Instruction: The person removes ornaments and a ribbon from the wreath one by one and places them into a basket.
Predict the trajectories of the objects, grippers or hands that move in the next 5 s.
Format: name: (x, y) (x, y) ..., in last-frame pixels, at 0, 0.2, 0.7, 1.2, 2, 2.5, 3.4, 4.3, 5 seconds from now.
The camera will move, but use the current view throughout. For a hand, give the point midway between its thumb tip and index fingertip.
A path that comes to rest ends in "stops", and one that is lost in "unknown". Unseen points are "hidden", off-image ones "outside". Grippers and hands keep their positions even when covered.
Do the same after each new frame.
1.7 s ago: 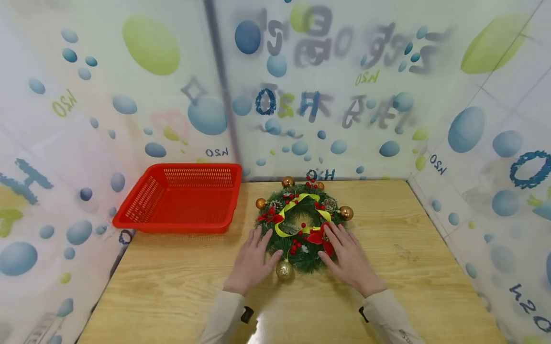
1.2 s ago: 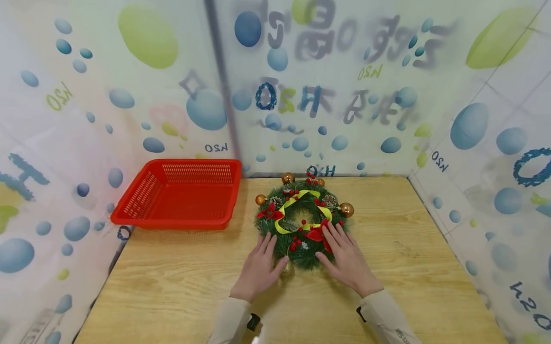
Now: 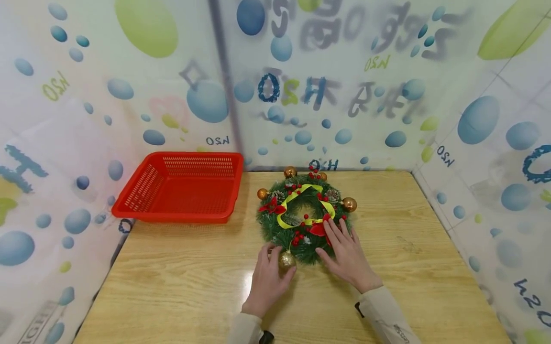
glittery gold ball ornament: (287, 260) (287, 260) (287, 257) (288, 252) (289, 247) (287, 241) (291, 254) (297, 249) (291, 246)
left hand: (284, 258) (284, 261) (284, 258) (286, 252) (286, 247) (283, 242) (286, 253) (294, 248) (287, 244)

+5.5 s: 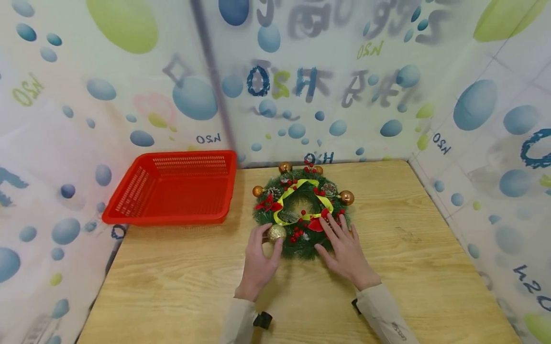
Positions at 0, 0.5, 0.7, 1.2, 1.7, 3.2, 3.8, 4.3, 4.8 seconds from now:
glittery gold ball ornament: (277, 234) (268, 220) (263, 215) (245, 202) (221, 195) (166, 180) (213, 190) stops
left hand: (273, 232) (265, 219) (259, 213) (240, 201) (222, 199) (175, 185) (181, 184) (212, 187) (234, 195)

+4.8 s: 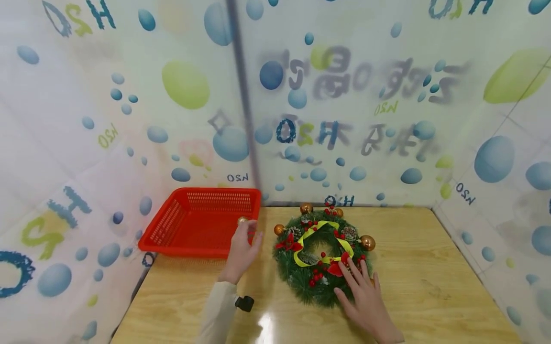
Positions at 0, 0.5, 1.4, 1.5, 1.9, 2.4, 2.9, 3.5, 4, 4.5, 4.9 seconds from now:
left hand: (257, 228) (277, 248) (290, 269) (291, 272) (291, 275) (286, 260) (290, 261) (293, 271) (297, 279) (300, 286) (302, 290)

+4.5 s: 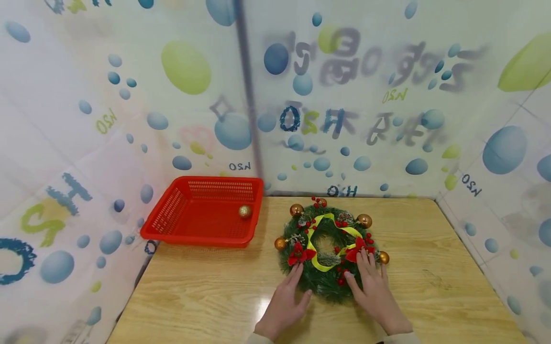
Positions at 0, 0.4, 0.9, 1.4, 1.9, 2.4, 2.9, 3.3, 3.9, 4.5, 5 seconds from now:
left hand: (303, 276) (304, 280) (309, 285) (313, 286) (314, 286) (317, 290) (317, 290) (308, 287) (294, 251) (298, 248) (299, 253)
right hand: (347, 262) (349, 259) (352, 255) (352, 250) (352, 247) unknown

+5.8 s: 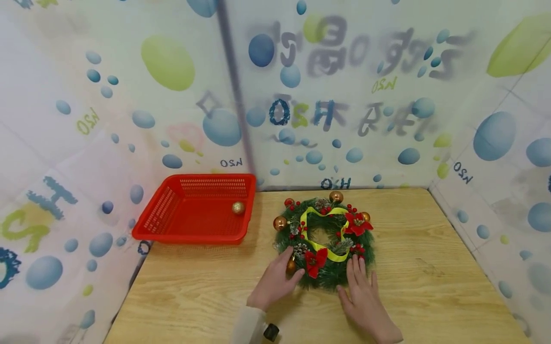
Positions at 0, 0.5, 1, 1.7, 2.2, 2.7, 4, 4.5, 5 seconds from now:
small orange ball ornament: (291, 266) (291, 266) (291, 266) (291, 266) (289, 269) (289, 262) (278, 248) (269, 238) (259, 226)
left hand: (293, 258) (293, 261) (293, 262) (286, 262) (292, 267) (288, 264) (279, 246) (269, 237) (259, 226)

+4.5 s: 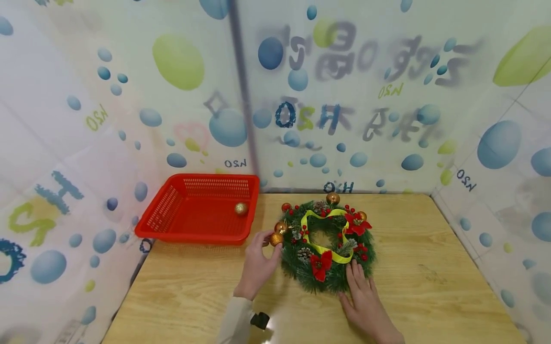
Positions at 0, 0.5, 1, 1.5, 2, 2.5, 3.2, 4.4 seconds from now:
small orange ball ornament: (276, 239) (265, 226) (252, 220) (241, 215) (229, 209) (215, 203) (231, 231) (231, 231)
left hand: (273, 238) (263, 227) (249, 221) (238, 216) (225, 211) (210, 204) (207, 205) (251, 221)

